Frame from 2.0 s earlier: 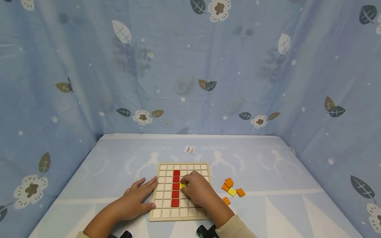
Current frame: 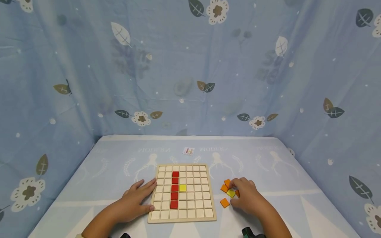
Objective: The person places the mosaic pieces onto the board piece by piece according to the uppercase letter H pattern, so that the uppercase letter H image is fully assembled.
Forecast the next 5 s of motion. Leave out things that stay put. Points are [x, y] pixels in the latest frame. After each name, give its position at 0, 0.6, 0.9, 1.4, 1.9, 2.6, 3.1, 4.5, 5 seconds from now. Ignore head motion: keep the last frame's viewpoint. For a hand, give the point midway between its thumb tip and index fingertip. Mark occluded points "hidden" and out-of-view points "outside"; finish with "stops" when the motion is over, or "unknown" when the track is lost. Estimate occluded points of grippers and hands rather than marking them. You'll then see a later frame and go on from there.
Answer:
yellow square tile: [231, 193] [231, 194] [231, 193] [227, 190] [204, 186] [189, 187] stops
right hand: [228, 196] [229, 197] [228, 195] [224, 193] [202, 188] [187, 189] [188, 188] [227, 186] [229, 186]

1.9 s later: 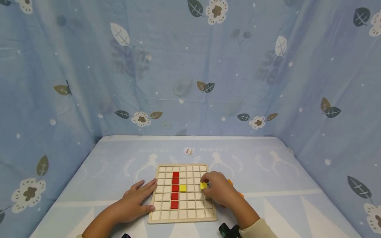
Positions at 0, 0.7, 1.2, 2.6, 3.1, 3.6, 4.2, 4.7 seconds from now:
yellow square tile: [204, 186] [189, 188] stops
orange square tile: [230, 182] [230, 182] [230, 182] [234, 184] [234, 184] [228, 182] [204, 176] [197, 175]
right hand: [202, 188] [187, 189] [188, 188] [227, 186] [229, 186] [223, 184] [199, 177] [192, 175]

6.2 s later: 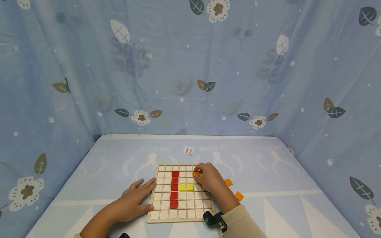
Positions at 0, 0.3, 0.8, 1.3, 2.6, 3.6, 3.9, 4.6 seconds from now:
orange square tile: [228, 182] [228, 182] [228, 182] [228, 182] [228, 182] [226, 180] [216, 176] [198, 177]
right hand: [192, 175] [193, 175] [193, 175] [194, 176] [225, 186] [222, 182] [212, 178] [194, 178]

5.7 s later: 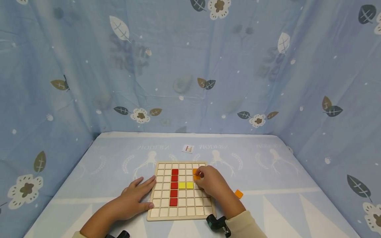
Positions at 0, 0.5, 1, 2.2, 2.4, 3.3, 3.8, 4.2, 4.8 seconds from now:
orange square tile: [223, 187] [223, 187] [223, 187] [225, 188] [223, 185] [197, 183] stops
right hand: [193, 180] [204, 180] [218, 193] [223, 191] [221, 189] [196, 185] [196, 185] [197, 184] [196, 190]

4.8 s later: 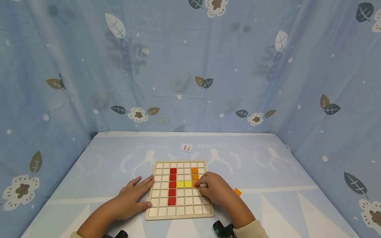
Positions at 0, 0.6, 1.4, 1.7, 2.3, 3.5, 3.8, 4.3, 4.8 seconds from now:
orange square tile: [238, 192] [237, 192] [236, 192] [237, 192] [238, 193] [210, 188] [199, 189] [197, 191] [197, 192]
right hand: [195, 188] [212, 187] [229, 194] [229, 194] [234, 196] [207, 191] [197, 192] [195, 194] [194, 195]

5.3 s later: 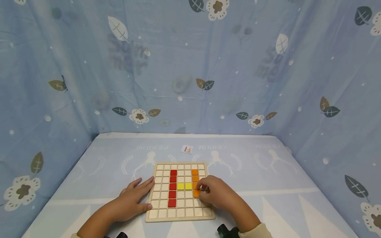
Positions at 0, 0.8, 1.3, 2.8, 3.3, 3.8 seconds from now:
orange square tile: [223, 201] [223, 201] [223, 201] [198, 198] [197, 200] [197, 201]
right hand: [197, 194] [219, 203] [220, 204] [195, 202] [193, 204] [192, 204]

